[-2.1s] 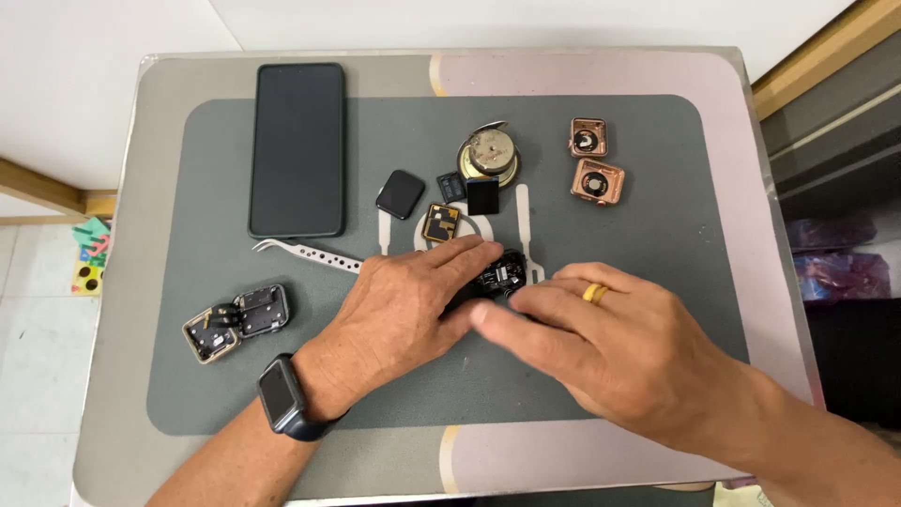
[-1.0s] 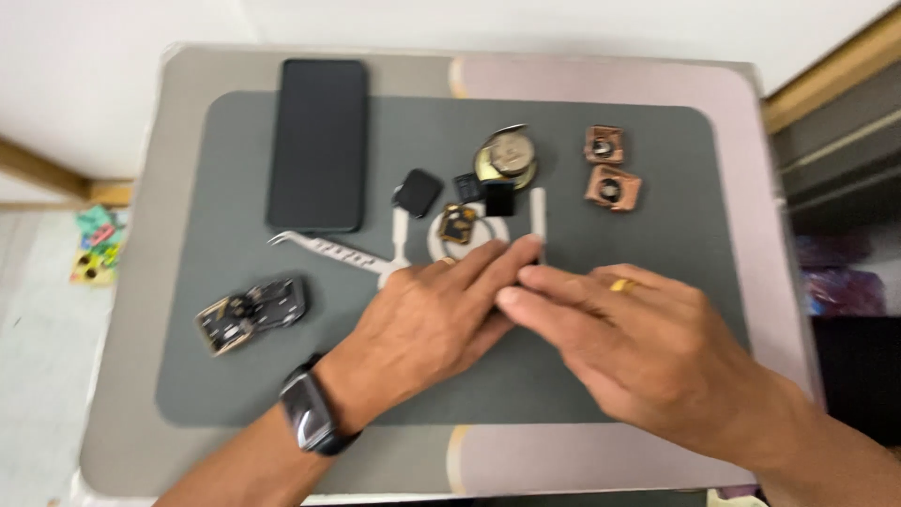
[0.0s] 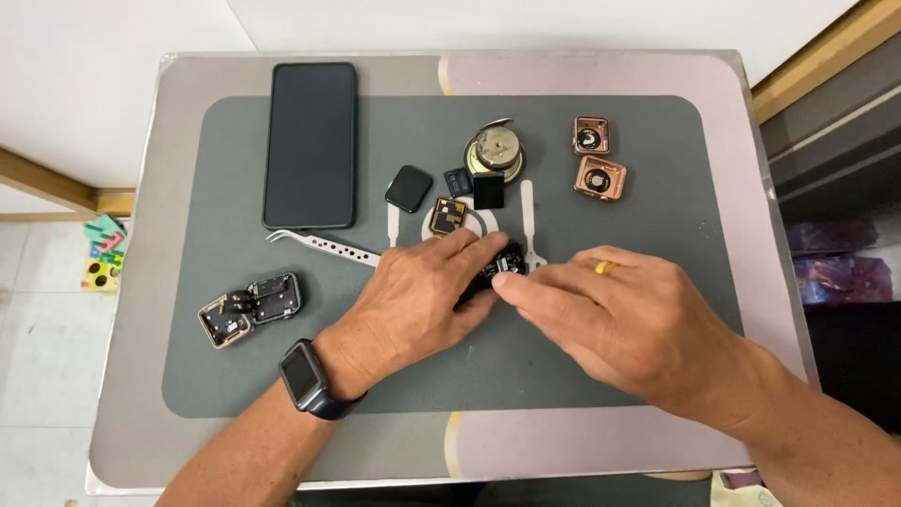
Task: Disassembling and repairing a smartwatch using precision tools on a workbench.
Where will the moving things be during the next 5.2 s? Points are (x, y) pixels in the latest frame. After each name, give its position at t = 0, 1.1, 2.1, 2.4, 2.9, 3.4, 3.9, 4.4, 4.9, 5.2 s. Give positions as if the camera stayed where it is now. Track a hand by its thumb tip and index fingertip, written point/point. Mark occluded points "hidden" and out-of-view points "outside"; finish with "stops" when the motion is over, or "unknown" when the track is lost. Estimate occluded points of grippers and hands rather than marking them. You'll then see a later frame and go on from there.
right hand: (520, 292)/(510, 283) (546, 306)/(501, 312) (522, 297)/(517, 283) (522, 297)/(512, 283) (534, 296)/(508, 287) (516, 311)/(505, 298) (540, 301)/(499, 300) (527, 308)/(515, 283) (540, 296)/(502, 288) (550, 299)/(497, 298)

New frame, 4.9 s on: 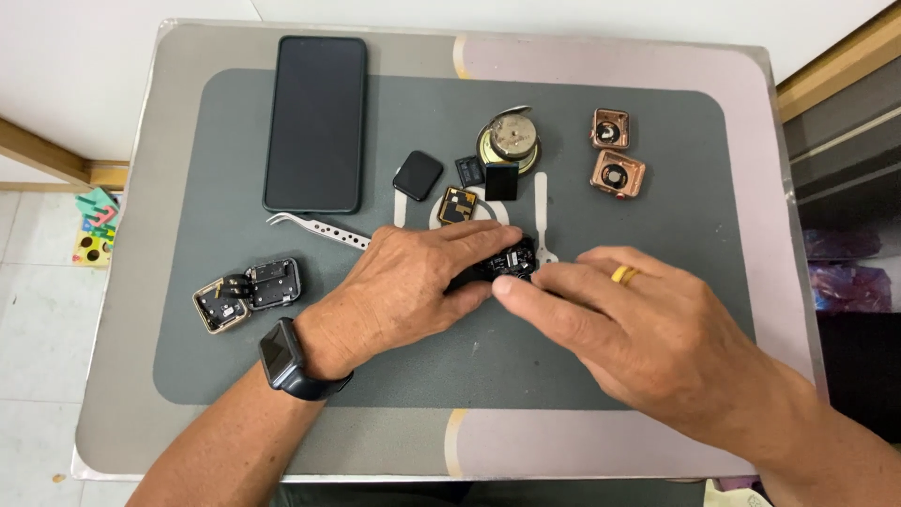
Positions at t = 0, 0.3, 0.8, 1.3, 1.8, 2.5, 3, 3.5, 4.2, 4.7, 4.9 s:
black precision screwdriver: hidden (531, 289) (545, 304) (559, 318) (547, 296) (537, 289) (535, 299) (529, 288) (529, 295) (526, 288) (525, 285)
right hand: (549, 294)/(511, 284) (560, 298)/(506, 295) (538, 301)/(518, 291) (557, 307)/(504, 315) (547, 300)/(512, 295) (547, 313)/(511, 300) (538, 325)/(502, 315) (538, 304)/(521, 296) (546, 312)/(502, 307) (543, 295)/(517, 285) (536, 306)/(516, 292)

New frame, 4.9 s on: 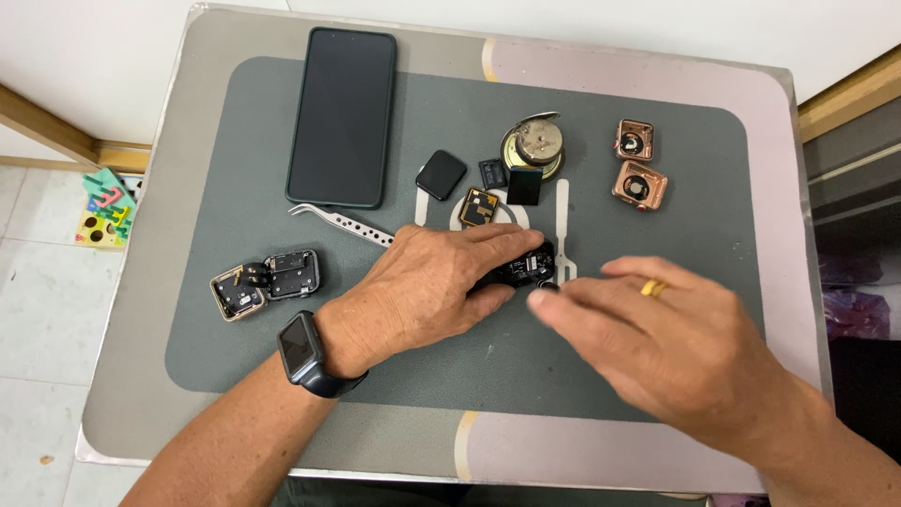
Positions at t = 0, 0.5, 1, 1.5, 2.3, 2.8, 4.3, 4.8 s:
opened black smartwatch body: (528, 266) (531, 272) (527, 269) (530, 268) (528, 285) (529, 280) stops
black precision screwdriver: (552, 289) (566, 290) (555, 291) (545, 292) (563, 303) (574, 310) hidden hidden
left hand: (502, 289)/(536, 233) (511, 291)/(550, 233) (517, 285)/(542, 235) (511, 292)/(540, 236) (518, 301)/(544, 252) (516, 303)/(547, 248) stops
right hand: (561, 311)/(543, 295) (576, 300)/(542, 294) (564, 307)/(543, 297) (569, 323)/(534, 311) (569, 334)/(542, 311) (563, 318)/(550, 311) (582, 303)/(551, 292) (586, 300)/(551, 290)

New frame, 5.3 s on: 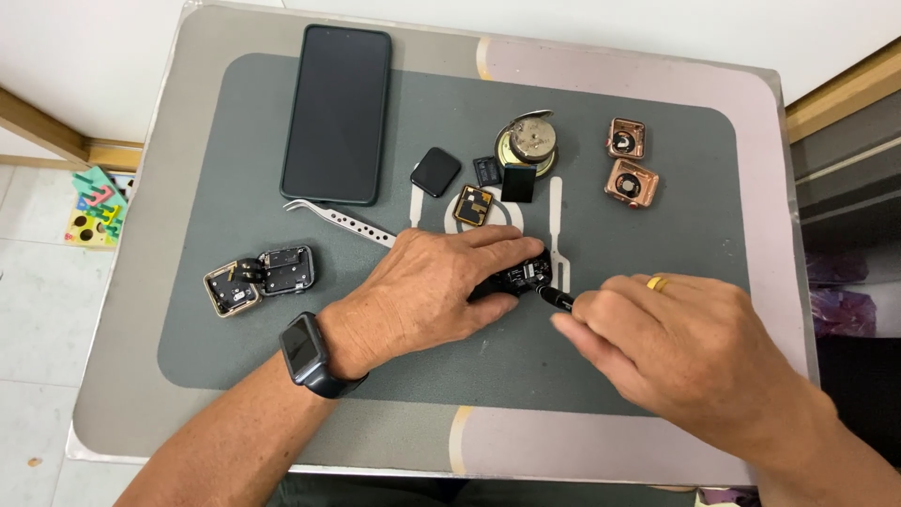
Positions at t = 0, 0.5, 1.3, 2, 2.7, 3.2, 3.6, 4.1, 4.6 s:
black precision screwdriver: (566, 303) (553, 295) (546, 292) (558, 302) (562, 303) (541, 292) (581, 311) (578, 303) (578, 304)
right hand: (560, 314)/(607, 334) (560, 300)/(584, 316) (579, 303)/(554, 302) (567, 306)/(573, 326) (561, 312)/(602, 334) (573, 303)/(553, 303) (573, 307)/(604, 331) (570, 301)/(598, 320) (572, 302)/(603, 322)

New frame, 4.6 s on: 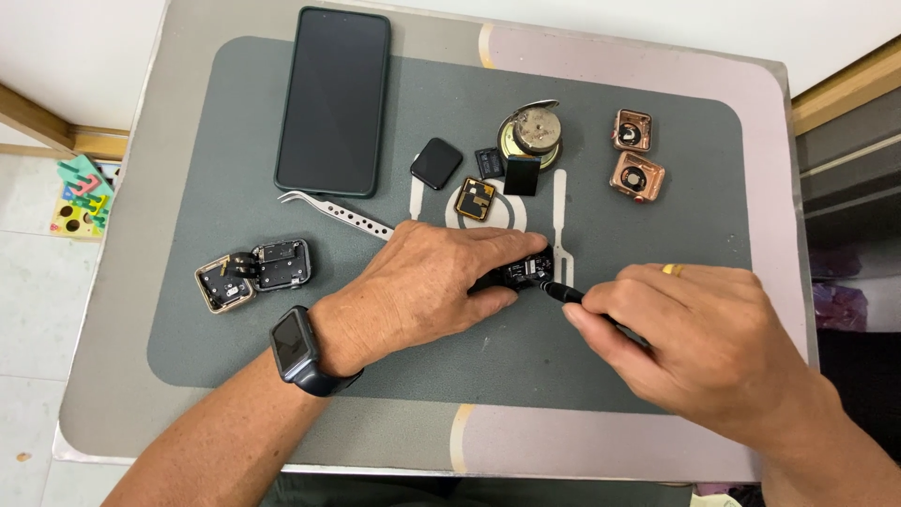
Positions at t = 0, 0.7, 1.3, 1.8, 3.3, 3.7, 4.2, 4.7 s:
black precision screwdriver: (583, 301) (555, 291) (554, 288) hidden hidden hidden (580, 305) hidden
right hand: (576, 299)/(608, 320) (559, 304)/(574, 302) (560, 291)/(568, 274) (579, 295)/(547, 288) (562, 301)/(566, 288) (553, 298)/(566, 283) (575, 302)/(538, 303) (565, 296)/(548, 287)

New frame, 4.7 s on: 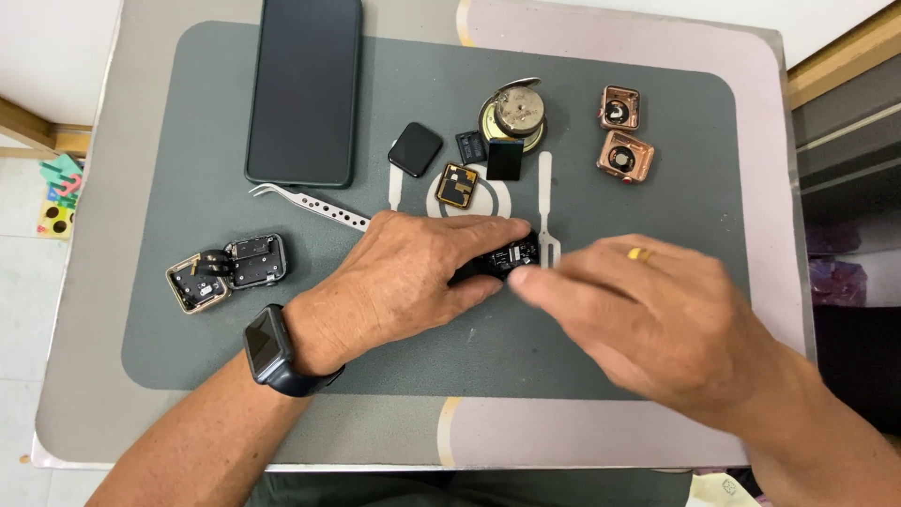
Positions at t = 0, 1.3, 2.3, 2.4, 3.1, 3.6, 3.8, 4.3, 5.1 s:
black precision screwdriver: hidden hidden hidden hidden (525, 275) (538, 286) stops
left hand: (493, 283)/(524, 223) (490, 285)/(521, 201) (492, 286)/(522, 213) (492, 285)/(522, 212) (490, 283)/(523, 211) (488, 283)/(523, 222) stops
right hand: (546, 284)/(527, 275) (575, 273)/(528, 259) (558, 294)/(536, 270) (569, 289)/(532, 267) (542, 294)/(539, 277) (540, 290)/(527, 281) (547, 310)/(515, 298) (545, 296)/(530, 287) (550, 300)/(512, 298)

